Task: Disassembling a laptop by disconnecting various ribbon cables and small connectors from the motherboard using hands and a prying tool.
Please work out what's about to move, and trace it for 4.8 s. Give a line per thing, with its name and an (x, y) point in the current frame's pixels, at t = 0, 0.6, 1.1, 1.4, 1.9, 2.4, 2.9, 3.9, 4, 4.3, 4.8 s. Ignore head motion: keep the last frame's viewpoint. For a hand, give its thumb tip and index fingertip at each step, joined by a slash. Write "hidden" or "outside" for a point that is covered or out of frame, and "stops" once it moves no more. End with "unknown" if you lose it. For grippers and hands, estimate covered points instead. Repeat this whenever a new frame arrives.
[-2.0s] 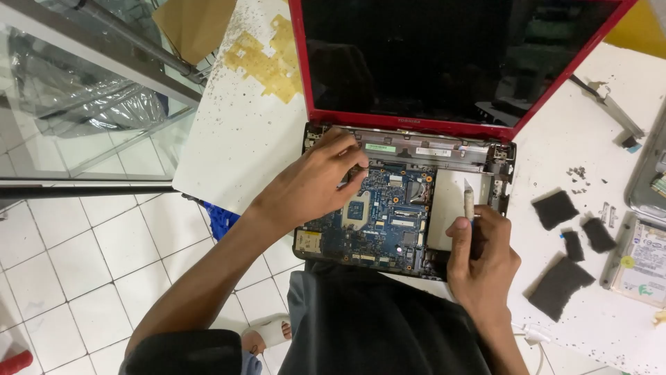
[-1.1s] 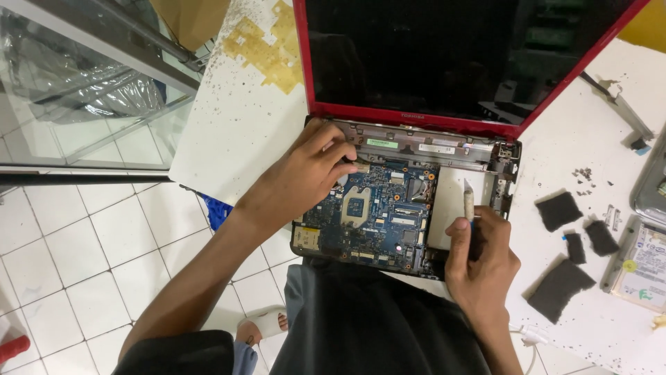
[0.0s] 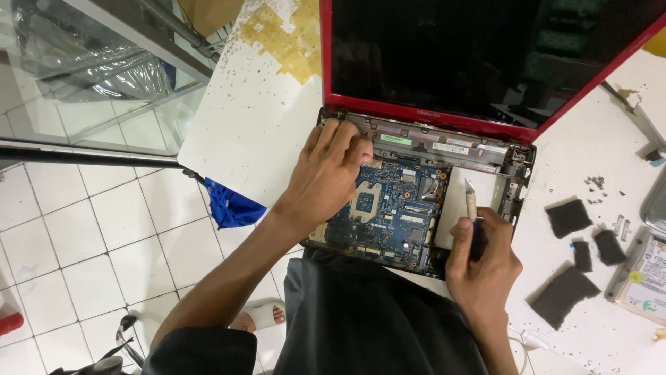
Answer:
blue-handled craft knife prying tool: (475, 223) (473, 224) (471, 224) (488, 229) (423, 155) (397, 138) stops
left hand: (343, 166)/(360, 159) (361, 160)/(353, 163) (354, 172)/(355, 166) (361, 156)/(360, 155) (350, 164)/(348, 157) (347, 161)/(352, 161) (351, 161)/(356, 160) (355, 155)/(358, 155) stops
right hand: (463, 221)/(477, 216) (461, 224)/(475, 215) (460, 224)/(475, 215) (491, 228)/(502, 209) (387, 176)/(390, 157) (374, 159)/(375, 153) stops

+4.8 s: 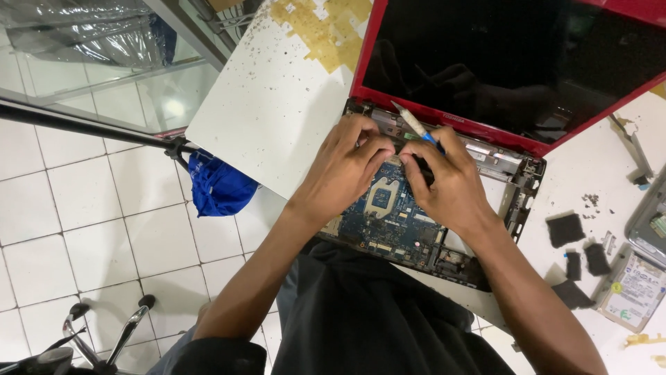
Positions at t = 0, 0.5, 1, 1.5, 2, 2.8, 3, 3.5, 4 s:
blue-handled craft knife prying tool: (429, 139) (431, 140) (430, 140) (425, 140) (422, 140) (423, 159) (428, 154) (649, 141) hidden
left hand: (389, 152)/(386, 151) (390, 152)/(386, 152) (389, 152)/(384, 152) (385, 151)/(384, 153) (384, 151)/(382, 156) (343, 170)/(358, 178) (347, 187)/(362, 183) (374, 214)/(371, 188) (356, 203)/(343, 164)
right hand: (405, 156)/(404, 154) (406, 154)/(405, 152) (405, 155)/(404, 153) (404, 156)/(404, 155) (403, 156)/(402, 159) (410, 170)/(405, 176) (418, 169)/(412, 173) (597, 145)/(588, 133) unknown

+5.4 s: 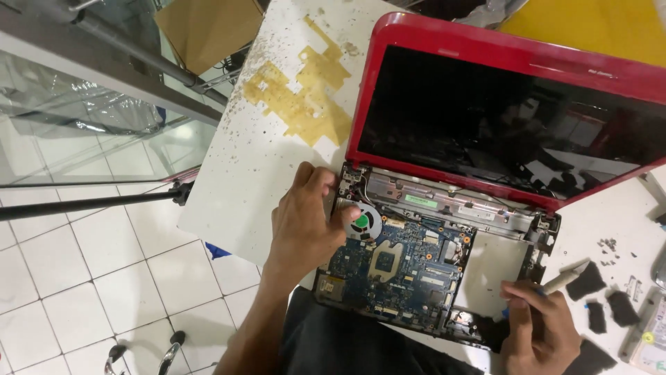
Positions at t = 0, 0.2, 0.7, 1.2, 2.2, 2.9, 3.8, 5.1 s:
blue-handled craft knife prying tool: (537, 292) (541, 289) (547, 289) (545, 288) (543, 284) (545, 287) (549, 289) (554, 309)
red opened-up Toshiba laptop: (451, 201) (464, 198) (460, 197) (463, 195) (460, 195) (463, 196) (452, 186) (461, 192)
left hand: (364, 199)/(333, 194) (377, 197)/(344, 194) (368, 221)/(364, 196) (370, 214)/(367, 216) (348, 219)/(355, 206) (354, 220)/(354, 193) (353, 210)/(344, 196) (353, 223)/(350, 207)
right hand: (520, 296)/(510, 285) (524, 292)/(514, 281) (530, 295)/(514, 279) (530, 289)/(515, 279) (525, 288)/(512, 276) (527, 288)/(511, 277) (550, 303)/(522, 274) (551, 325)/(536, 296)

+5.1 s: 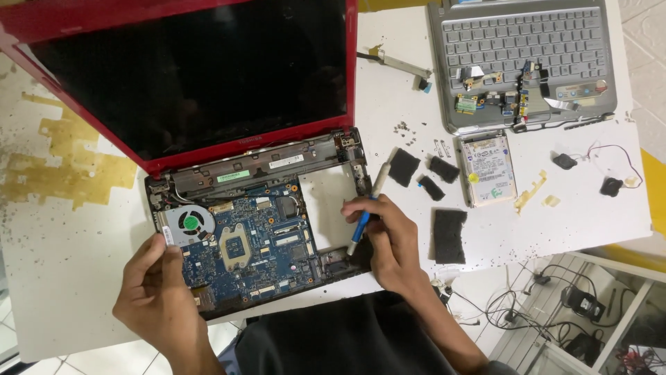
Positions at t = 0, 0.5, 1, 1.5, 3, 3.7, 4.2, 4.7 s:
blue-handled craft knife prying tool: (368, 210) (441, 231) (512, 155) (500, 142) (457, 125) (419, 143) (205, 245) (163, 252)
left hand: (175, 249)/(157, 237) (173, 253)/(164, 242) (168, 261)/(160, 244) (166, 263)/(156, 241) (187, 246)/(174, 245) (186, 251)/(168, 246) (184, 268)/(166, 267) (157, 274)/(145, 277)
right hand: (376, 225)/(348, 210) (435, 237)/(424, 218) (493, 144)/(508, 148) (494, 132)/(479, 127) (440, 133)/(440, 127) (398, 148)/(386, 147) (187, 269)/(189, 256) (119, 266)/(148, 278)

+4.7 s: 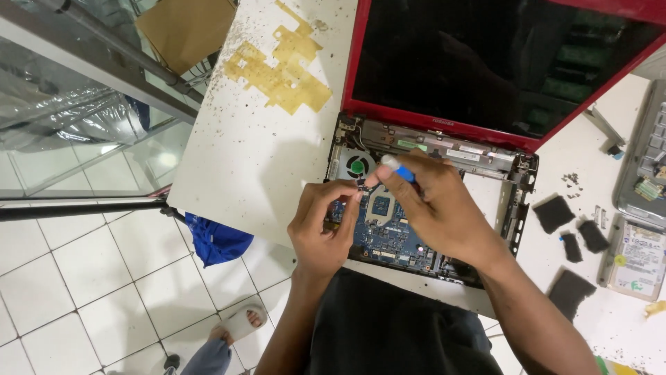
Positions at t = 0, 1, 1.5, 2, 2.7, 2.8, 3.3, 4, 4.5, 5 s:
blue-handled craft knife prying tool: (408, 175) (377, 181) (360, 132) (352, 122) (357, 122) (356, 121) (356, 124) (352, 130) stops
left hand: (358, 190)/(357, 188) (338, 190)/(343, 187) (326, 185)/(324, 179) (319, 185)/(326, 165) (318, 185)/(339, 139) (320, 185)/(338, 141) (322, 191)/(326, 150) (322, 189)/(324, 150) (319, 191)/(321, 151) (321, 189)/(319, 154)
right hand: (379, 168)/(369, 189) (350, 189)/(349, 185) (351, 147)/(363, 156) (346, 141)/(365, 156) (346, 143)/(359, 156) (345, 142)/(359, 155) (346, 144)/(358, 156) (346, 151)/(357, 155) (341, 149)/(354, 155) (340, 146)/(353, 163)

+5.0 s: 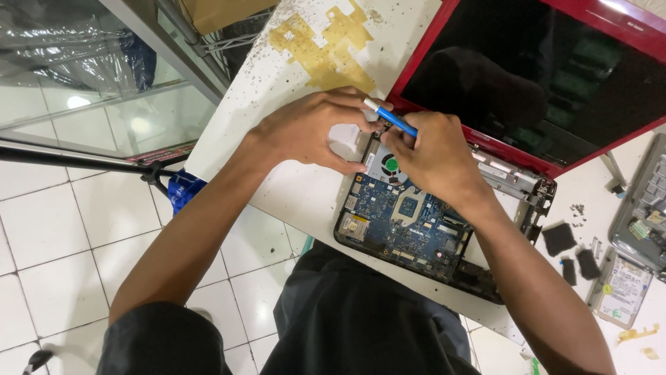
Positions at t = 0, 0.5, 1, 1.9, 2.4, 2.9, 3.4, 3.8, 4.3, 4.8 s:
blue-handled craft knife prying tool: (402, 124) (402, 123) (403, 122) (404, 123) (390, 122) (422, 144) (428, 142) (413, 134) (404, 122) (401, 117)
right hand: (389, 135)/(398, 155) (391, 139)/(398, 155) (389, 141)/(391, 147) (392, 139)/(397, 154) (386, 140)/(395, 145) (410, 156)/(415, 159) (410, 154)/(402, 155) (393, 138)/(390, 136) (386, 145)/(403, 112) (396, 131)/(410, 106)

